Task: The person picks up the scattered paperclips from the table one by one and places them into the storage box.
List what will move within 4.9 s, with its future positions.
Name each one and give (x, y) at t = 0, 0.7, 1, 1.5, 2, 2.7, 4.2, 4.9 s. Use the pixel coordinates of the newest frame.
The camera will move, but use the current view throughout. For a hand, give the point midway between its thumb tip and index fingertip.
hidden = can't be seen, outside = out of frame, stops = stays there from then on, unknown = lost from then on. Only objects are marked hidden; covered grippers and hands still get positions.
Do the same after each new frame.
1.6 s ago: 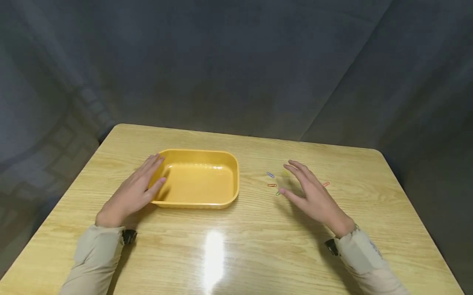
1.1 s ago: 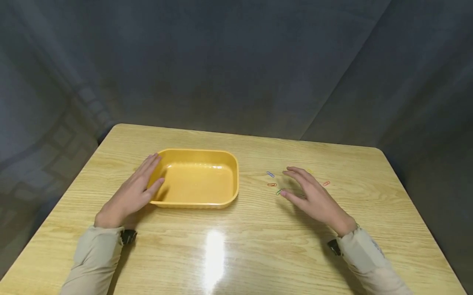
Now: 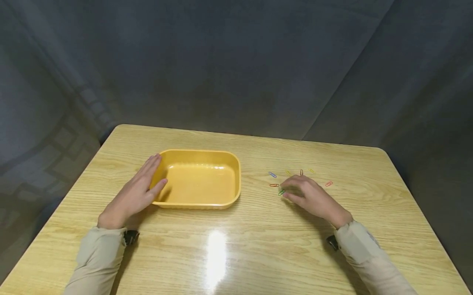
green paperclip: (282, 193) (282, 194) (282, 194) (281, 195) (280, 194) (276, 193) (248, 176) (230, 175)
right hand: (285, 194) (285, 196) (286, 197) (286, 198) (286, 198) (281, 197) (250, 178) (234, 179)

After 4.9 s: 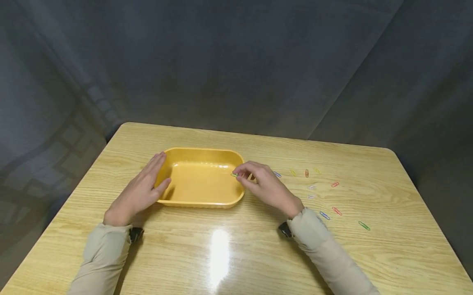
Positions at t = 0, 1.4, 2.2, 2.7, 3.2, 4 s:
green paperclip: (234, 175) (215, 174) (209, 181) (210, 183) (211, 186) (212, 190)
right hand: (238, 178) (217, 176) (211, 181) (213, 183) (213, 184) (215, 178)

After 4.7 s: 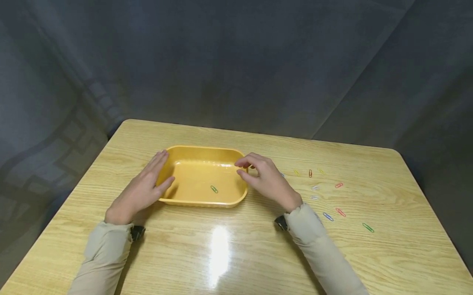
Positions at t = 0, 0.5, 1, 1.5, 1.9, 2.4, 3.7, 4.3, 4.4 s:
right hand: (239, 171) (254, 173) (268, 175) (276, 182) (281, 185) (283, 187) (287, 195) stops

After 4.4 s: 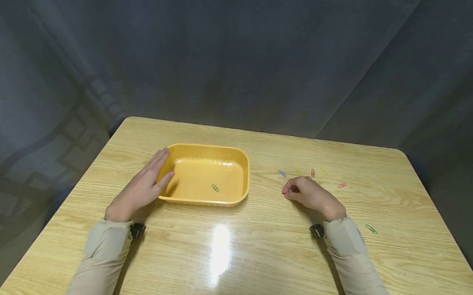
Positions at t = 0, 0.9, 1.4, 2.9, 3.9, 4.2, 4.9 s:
red paperclip: (285, 193) (281, 183) (271, 179) (224, 170) (216, 178) (217, 180) (218, 182)
right hand: (288, 196) (284, 187) (274, 182) (227, 173) (218, 180) stops

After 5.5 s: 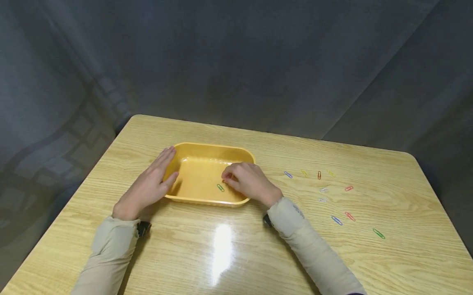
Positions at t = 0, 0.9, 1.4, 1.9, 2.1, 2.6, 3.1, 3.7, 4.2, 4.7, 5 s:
blue paperclip: (288, 175) (288, 175) hidden hidden hidden hidden hidden (287, 176) (286, 176) (283, 174) (277, 173)
right hand: (225, 181) (243, 169) (257, 166) (269, 166) (272, 167) (279, 172) (287, 176) (290, 177) (290, 179) (286, 177) (281, 175)

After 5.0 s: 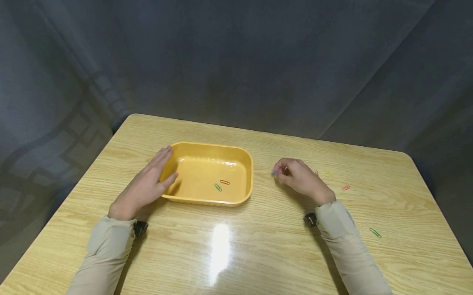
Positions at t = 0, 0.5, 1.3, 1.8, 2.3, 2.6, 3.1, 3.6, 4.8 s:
blue paperclip: (275, 173) (272, 171) (257, 162) (240, 160) (227, 165) (224, 165) (222, 168) (221, 174) (222, 177)
right hand: (279, 175) (276, 172) (258, 164) (240, 162) (228, 167) (226, 167) (224, 169) (221, 174) (221, 170)

